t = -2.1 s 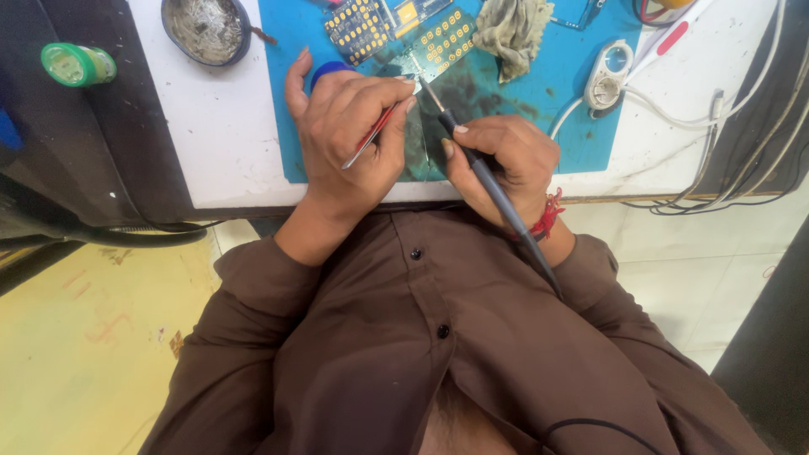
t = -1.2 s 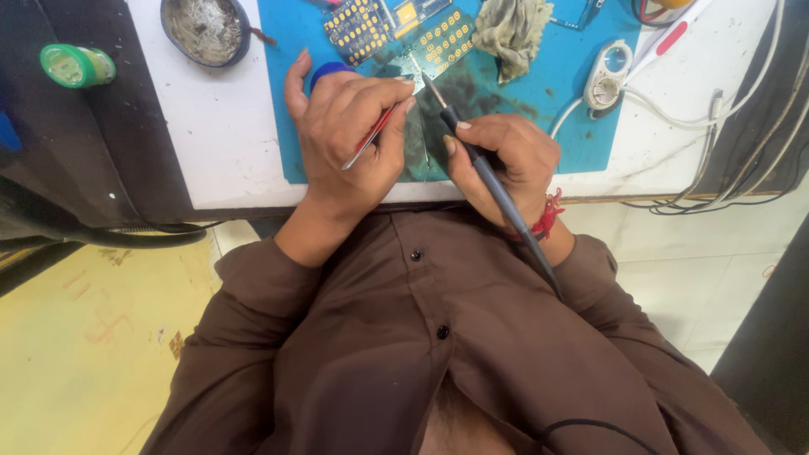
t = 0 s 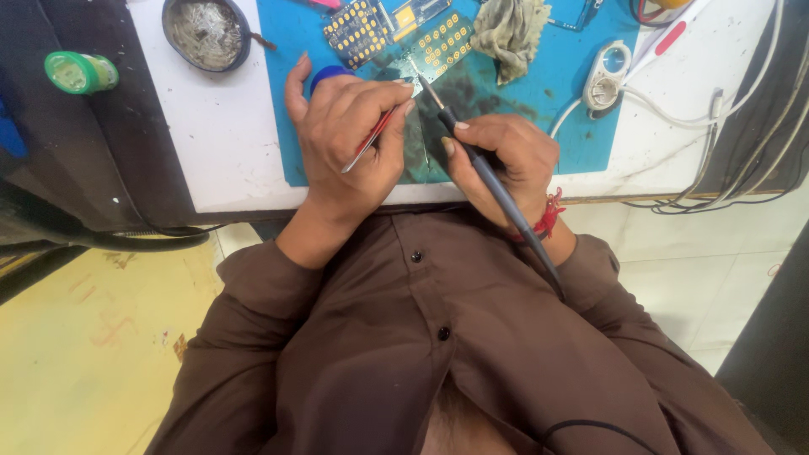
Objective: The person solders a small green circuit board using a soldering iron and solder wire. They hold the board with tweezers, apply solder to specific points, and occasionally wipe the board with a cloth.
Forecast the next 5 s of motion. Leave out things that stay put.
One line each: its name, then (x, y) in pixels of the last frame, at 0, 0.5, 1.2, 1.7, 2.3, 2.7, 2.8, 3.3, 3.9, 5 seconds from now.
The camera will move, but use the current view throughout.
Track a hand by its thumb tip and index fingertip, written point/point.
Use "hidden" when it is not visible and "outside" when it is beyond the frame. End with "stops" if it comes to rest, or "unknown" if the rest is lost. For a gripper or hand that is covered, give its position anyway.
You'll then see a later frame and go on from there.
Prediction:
soldering iron: (484, 173) (486, 173) (488, 174) (488, 174) (520, 152) (526, 224) (538, 229) (549, 193) (553, 207) (486, 165)
green circuit board: (429, 56) (428, 56) (427, 56) (428, 54) (428, 58) (424, 64) (419, 64) (420, 76) (414, 64) (415, 50)
right hand: (450, 142)/(463, 130) (451, 143)/(464, 131) (454, 141)/(467, 130) (454, 142)/(467, 131) (498, 128)/(502, 121) (492, 186)/(500, 181) (499, 201)/(506, 195) (497, 160)/(505, 164) (512, 182)/(509, 166) (452, 136)/(466, 125)

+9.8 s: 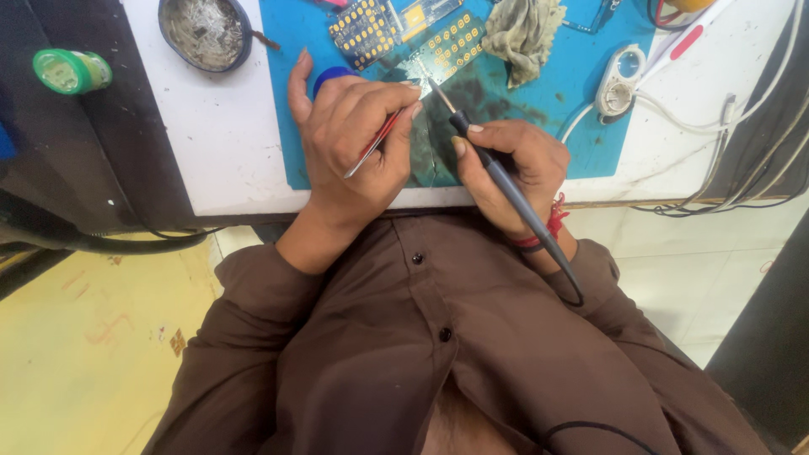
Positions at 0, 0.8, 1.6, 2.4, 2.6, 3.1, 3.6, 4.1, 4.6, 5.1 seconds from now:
soldering iron: (497, 174) (501, 176) (500, 175) (530, 167) (530, 184) (515, 156) (484, 141) (583, 149) (586, 152) (582, 127)
red-handled tweezers: (374, 143) (375, 143) (376, 142) (368, 143) (363, 140) (349, 145) (330, 182) (348, 179) (360, 182) (357, 185)
green circuit board: (437, 57) (439, 58) (440, 58) (444, 68) (444, 73) (436, 90) (440, 100) (432, 117) stops
dirty crumpled cloth: (522, 34) (522, 34) (522, 34) (522, 34) (522, 34) (521, 42) (520, 52) (493, 102) (493, 102) (569, 69)
left hand: (412, 105)/(416, 99) (415, 107)/(416, 99) (415, 106)/(418, 98) (418, 110)/(409, 98) (416, 112)/(402, 98) (400, 119)/(386, 109) (373, 160)/(365, 151) (393, 161)/(381, 150) (406, 163)/(395, 153) (404, 162)/(393, 152)
right hand: (461, 142)/(476, 132) (464, 142)/(479, 132) (464, 141)/(478, 130) (498, 135)/(511, 130) (495, 151)/(507, 149) (485, 114)/(482, 83) (449, 136)/(476, 98) (639, 125)/(588, 145) (633, 120)/(588, 151) (573, 64)/(600, 49)

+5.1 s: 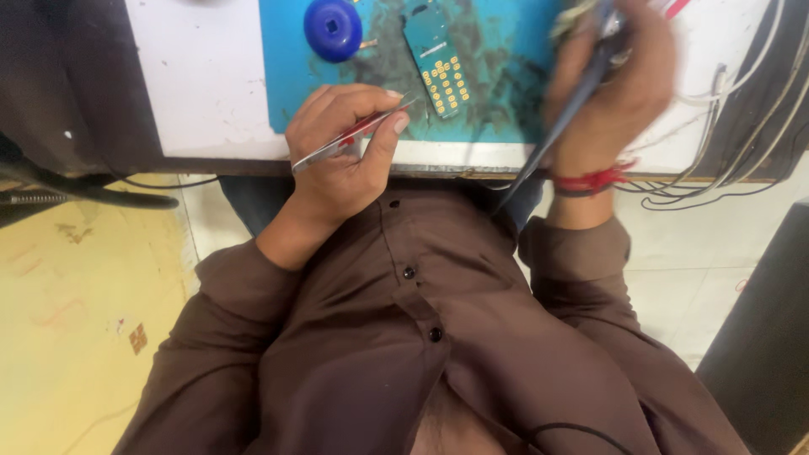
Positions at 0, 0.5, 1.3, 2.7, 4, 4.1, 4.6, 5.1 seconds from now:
soldering iron: (585, 86) (534, 147) (487, 151) (480, 152) stops
red-handled tweezers: (350, 136) (348, 85) (364, 80) stops
dirty crumpled cloth: (575, 23) (629, 8) stops
left hand: (401, 116)/(390, 102) (404, 67)/(400, 54) (410, 63)/(406, 55) stops
right hand: (579, 18)/(608, 0) (512, 113)/(518, 102) (455, 120)/(473, 114) (450, 122)/(467, 115) stops

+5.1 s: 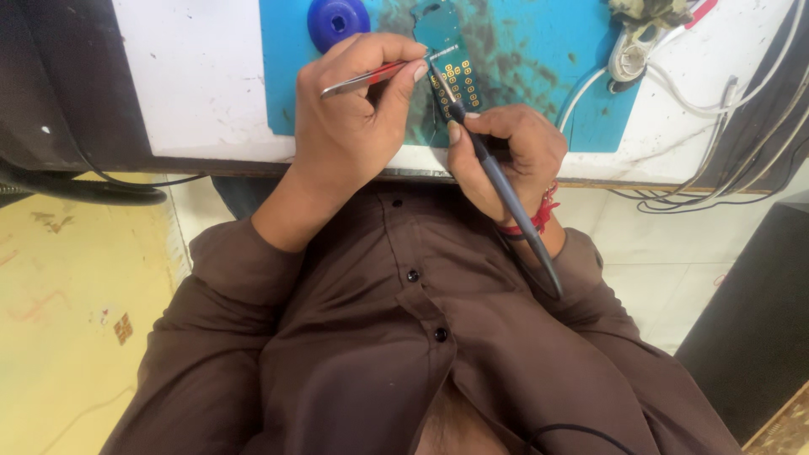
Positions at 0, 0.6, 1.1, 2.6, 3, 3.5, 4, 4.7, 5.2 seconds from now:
soldering iron: (488, 164) (488, 163) (333, 161) (500, 121) (501, 120) (500, 118) stops
red-handled tweezers: (370, 77) (371, 79) (181, 174) (371, 34) (375, 30) (374, 31) stops
green circuit board: (446, 62) (448, 64) (276, 122) outside stops
left hand: (424, 60)/(416, 51) (424, 61)/(417, 52) (231, 138)/(223, 133) (427, 8)/outside (430, 4)/outside (431, 6)/outside stops
right hand: (456, 126)/(475, 121) (460, 127)/(476, 123) (299, 164)/(300, 102) (470, 86)/(489, 69) (468, 86)/(490, 68) (468, 83)/(489, 65) stops

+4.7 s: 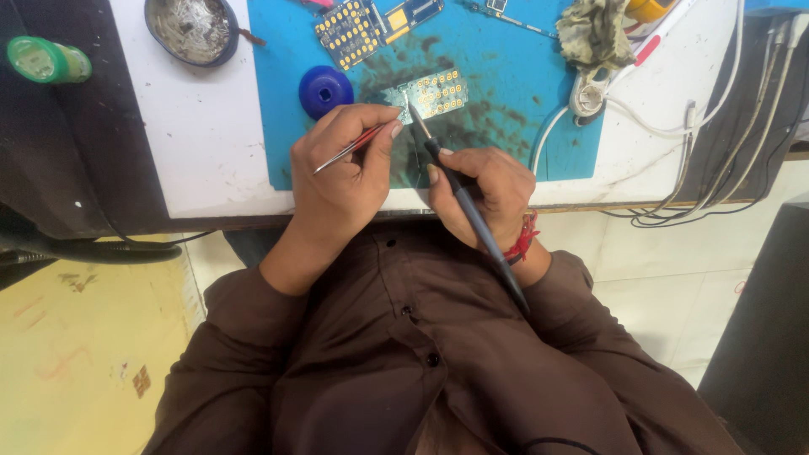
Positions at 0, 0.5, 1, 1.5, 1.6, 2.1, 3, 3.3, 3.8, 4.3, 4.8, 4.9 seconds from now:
soldering iron: (461, 197) (460, 195) (457, 194) (457, 192) (458, 191) (457, 190) (457, 187) (466, 189) (473, 195) (483, 192) (471, 204) (469, 203)
red-handled tweezers: (353, 145) (354, 146) (354, 146) (355, 145) (356, 146) (356, 146) (356, 147) (355, 145) (338, 139) (349, 157) (358, 153) (357, 152)
left hand: (397, 122)/(391, 113) (397, 123)/(392, 113) (396, 122)/(391, 112) (398, 123)/(393, 113) (398, 124)/(394, 114) (398, 122)/(394, 112) (399, 122)/(394, 114) (397, 123)/(393, 113) (383, 114)/(371, 101) (391, 130)/(383, 110) (400, 126)/(396, 115) (401, 126)/(397, 116)
right hand: (432, 170)/(448, 157) (430, 170)/(445, 155) (428, 168)/(444, 154) (429, 166)/(444, 151) (430, 165)/(445, 150) (427, 165)/(443, 148) (427, 164)/(442, 145) (440, 160)/(454, 144) (442, 163)/(454, 142) (450, 168)/(457, 138) (442, 178)/(457, 167) (442, 179)/(457, 168)

